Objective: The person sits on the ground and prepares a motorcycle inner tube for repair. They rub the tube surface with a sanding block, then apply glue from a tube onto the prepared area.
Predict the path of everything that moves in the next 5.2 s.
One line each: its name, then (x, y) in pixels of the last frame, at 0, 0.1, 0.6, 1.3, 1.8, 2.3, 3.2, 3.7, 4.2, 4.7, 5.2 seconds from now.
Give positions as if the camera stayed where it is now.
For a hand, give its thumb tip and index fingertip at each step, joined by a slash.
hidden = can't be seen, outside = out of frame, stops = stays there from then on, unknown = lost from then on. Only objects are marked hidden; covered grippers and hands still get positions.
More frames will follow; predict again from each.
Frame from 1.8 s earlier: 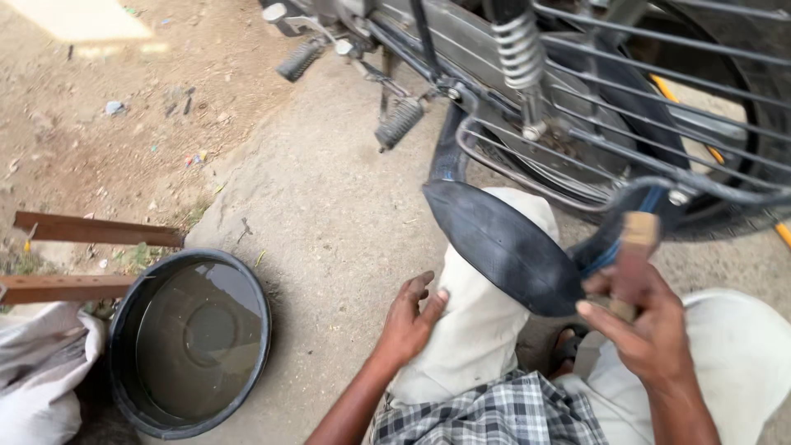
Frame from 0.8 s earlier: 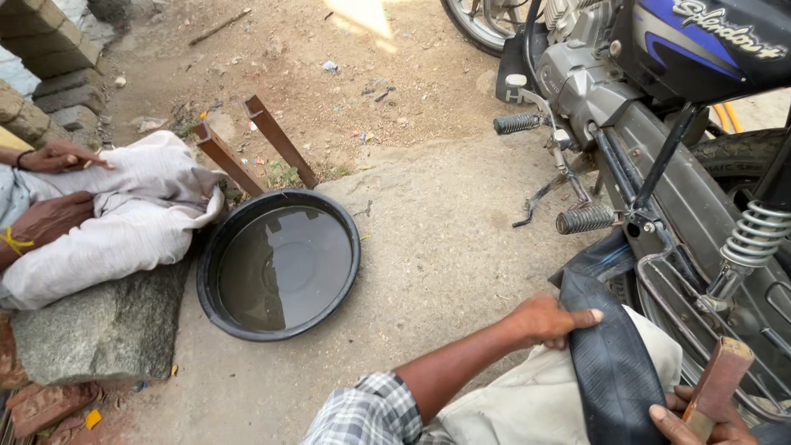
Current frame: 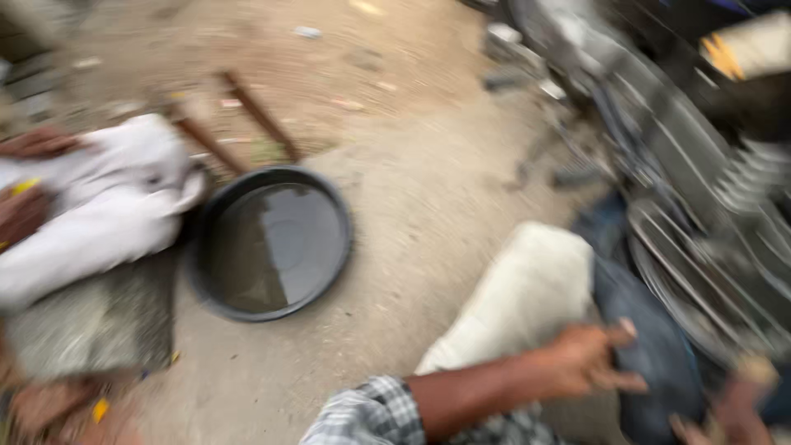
black rubber inner tube with blue stripe: (649, 352) (623, 336) (612, 307) (611, 308) (610, 321) (662, 347) (681, 335) (665, 340) (669, 342) (671, 340) (671, 331)
maroon and orange sanding block: (744, 402) (712, 367) (721, 369) (741, 388) (714, 420) outside outside (740, 395) (745, 404) outside outside
left hand: (632, 320)/(637, 338) (614, 320)/(617, 332) (599, 280)/(617, 304) (613, 285)/(646, 311) (617, 290)/(654, 324) (693, 351)/(707, 368) (705, 358)/(716, 355) (704, 363)/(709, 355) (710, 380)/(719, 379) (693, 386)/(703, 371) (698, 385)/(704, 370)
right hand: (648, 354)/(675, 332) (658, 396)/(689, 372) (660, 370)/(691, 352) (696, 386)/(699, 362) (661, 406)/(680, 389) outside (783, 377)/outside (727, 381)/outside (714, 393)/(775, 382) outside outside

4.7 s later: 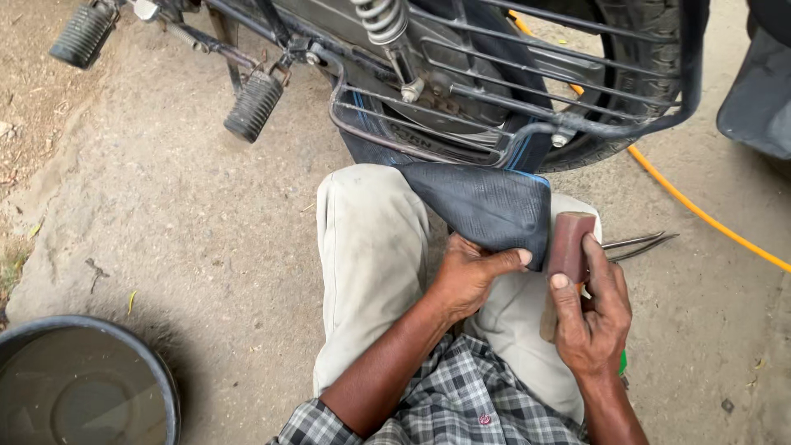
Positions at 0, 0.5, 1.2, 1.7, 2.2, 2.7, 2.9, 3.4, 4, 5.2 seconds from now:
black rubber inner tube with blue stripe: (488, 208) (484, 200) (483, 205) (474, 219) (463, 210) (436, 190) (445, 196) (445, 192) (438, 189) (440, 184)
maroon and orange sanding block: (567, 268) (599, 182) (564, 183) (582, 220) (533, 230) (489, 177) (504, 253) (506, 216) (487, 160) (506, 151)
left hand: (524, 251)/(523, 229) (526, 247)/(522, 227) (523, 259)/(525, 251) (509, 251)/(499, 213) (505, 259)/(504, 242) (485, 246)/(488, 245) (483, 241)/(481, 249) (486, 238)/(475, 252) (479, 233)/(472, 237) (474, 220)/(467, 236)
right hand: (565, 296)/(588, 266) (579, 205)/(612, 158) (550, 203)/(578, 164) (576, 218)/(600, 178) (523, 231)/(537, 186) (502, 217)/(509, 173) (499, 231)/(507, 188) (501, 224)/(506, 185) (497, 207)/(503, 167) (492, 185)/(506, 146)

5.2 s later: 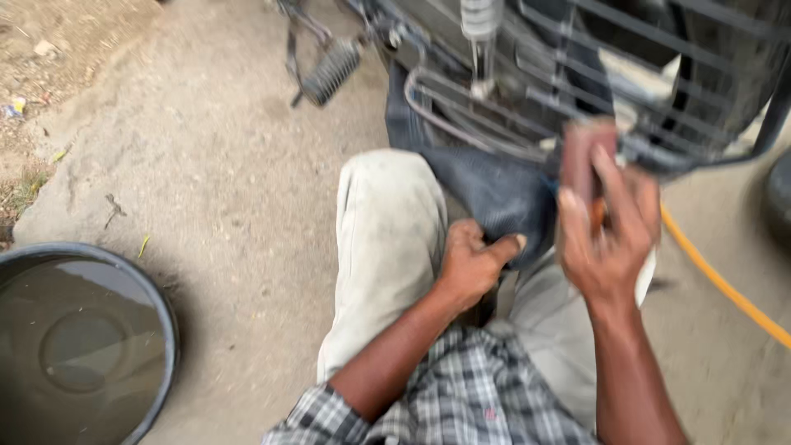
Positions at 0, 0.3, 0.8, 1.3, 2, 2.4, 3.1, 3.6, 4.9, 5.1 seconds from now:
black rubber inner tube with blue stripe: (497, 195) (486, 192) (492, 188) (499, 204) (494, 214) (525, 215) (540, 215) (528, 207) stops
maroon and orange sanding block: (587, 179) (549, 193) (585, 189) (566, 261) (553, 274) (582, 275) (587, 294) (603, 249) (606, 196) (586, 273)
left hand: (519, 237)/(507, 250) (519, 249)/(503, 262) (515, 229)/(506, 236) (512, 239)/(514, 221) (507, 241)/(511, 236) (540, 223)/(554, 223) (571, 241)/(576, 242) (562, 242)/(565, 236) (543, 235)/(552, 234) (525, 230)/(540, 228)
right hand: (560, 207)/(590, 174) (532, 223)/(552, 185) (559, 192)/(591, 160) (560, 240)/(596, 208) (560, 277)/(572, 248) (587, 282)/(606, 253) (571, 282)/(616, 252) (578, 259)/(615, 228) (584, 220)/(619, 188) (576, 276)/(614, 250)

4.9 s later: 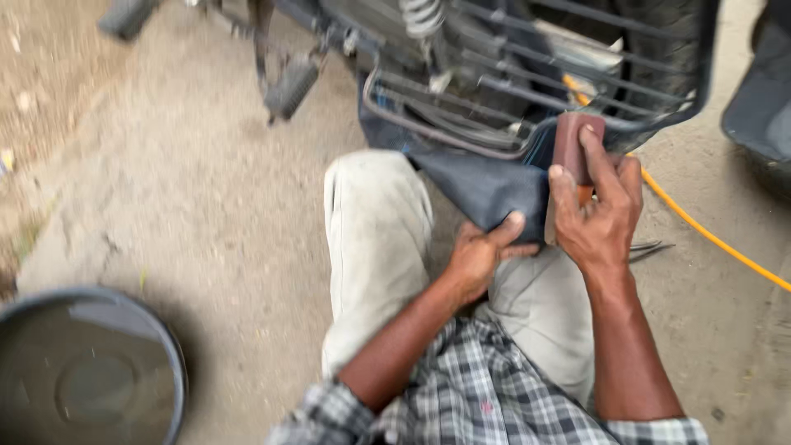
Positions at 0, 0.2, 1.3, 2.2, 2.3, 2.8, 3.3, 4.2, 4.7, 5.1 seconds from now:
black rubber inner tube with blue stripe: (492, 192) (497, 195) (508, 195) (497, 190) (483, 183) (494, 183) (492, 198) (488, 185) (489, 191) (492, 199)
maroon and orange sanding block: (572, 173) (567, 250) (577, 257) (555, 248) (564, 185) (594, 170) (587, 235) (561, 203) (569, 179) (591, 188)
left hand: (519, 219)/(529, 216) (502, 216)/(517, 212) (535, 216)/(539, 207) (528, 215)/(533, 206) (527, 218)/(532, 208) (519, 207)/(522, 200) (524, 237)/(525, 217) (526, 244)/(529, 241) (523, 234)/(525, 233) (523, 239)/(512, 254)
right hand: (555, 199)/(583, 163) (558, 254)/(591, 224) (566, 242)/(602, 208) (539, 236)/(562, 203) (549, 205)/(572, 170) (568, 187)/(601, 158) (585, 221)/(614, 191) (553, 224)/(573, 188) (556, 205)/(580, 171) (569, 203)/(600, 170)

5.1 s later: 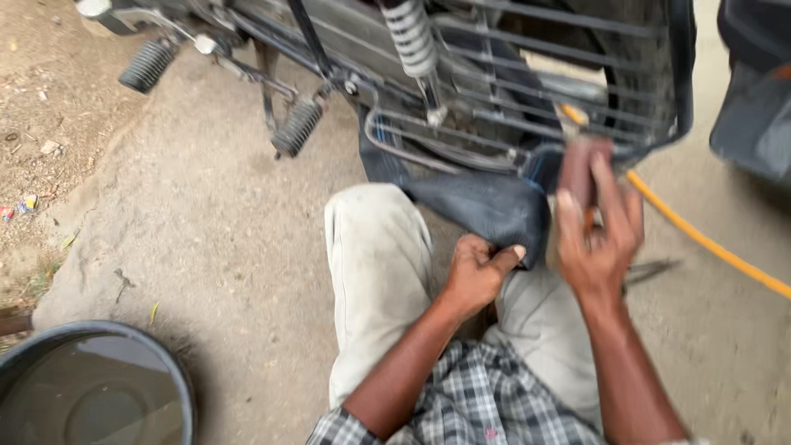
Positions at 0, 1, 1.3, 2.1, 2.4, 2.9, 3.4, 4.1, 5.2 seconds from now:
black rubber inner tube with blue stripe: (488, 210) (501, 205) (485, 211) (490, 209) (490, 211) (503, 222) (496, 210) (486, 202) (475, 218)
maroon and orange sanding block: (581, 198) (545, 276) (584, 243) (535, 279) (587, 226) (542, 304) (559, 255) (535, 266) (550, 249)
left hand: (520, 248)/(509, 264) (521, 258)/(516, 271) (516, 254)/(516, 236) (514, 259)/(519, 255) (515, 251)/(502, 267) (526, 269)/(522, 276) (525, 263)/(521, 264) (506, 252)/(511, 245) (501, 256)/(498, 235)
right hand: (560, 213)/(590, 181) (537, 254)/(562, 222) (578, 229)/(604, 204) (540, 259)/(563, 226) (569, 219)/(600, 182) (541, 285)/(564, 255) (549, 253)/(570, 224) (540, 238)/(560, 207) (554, 263)/(569, 235)

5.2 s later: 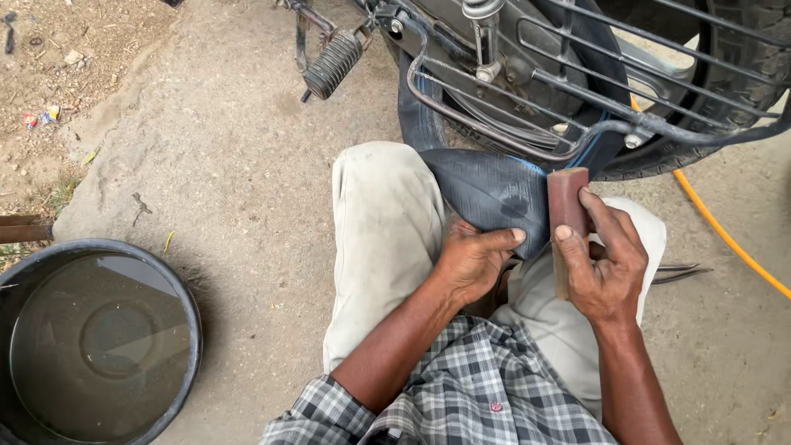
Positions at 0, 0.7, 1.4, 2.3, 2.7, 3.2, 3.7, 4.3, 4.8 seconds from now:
black rubber inner tube with blue stripe: (492, 192) (501, 198) (507, 209) (509, 188) (508, 173) (495, 177) (487, 177) (488, 193) (510, 197)
maroon and orange sanding block: (569, 229) (562, 251) (594, 246) (576, 225) (561, 239) (559, 225) (555, 175) (564, 232) (567, 262)
left hand: (517, 233)/(515, 211) (528, 245)/(530, 238) (533, 242)/(508, 260) (535, 238)/(515, 256) (533, 228)/(535, 217) (527, 227)/(528, 224) (525, 232)/(530, 224) (522, 237)/(525, 232) (532, 251)/(537, 244)
right hand: (571, 244)/(590, 215) (539, 235)/(560, 197) (585, 232)/(608, 195) (563, 203)/(583, 164) (565, 234)/(583, 206) (551, 221)/(570, 187) (549, 198)/(563, 165) (557, 217)/(582, 181) (564, 233)/(586, 199)

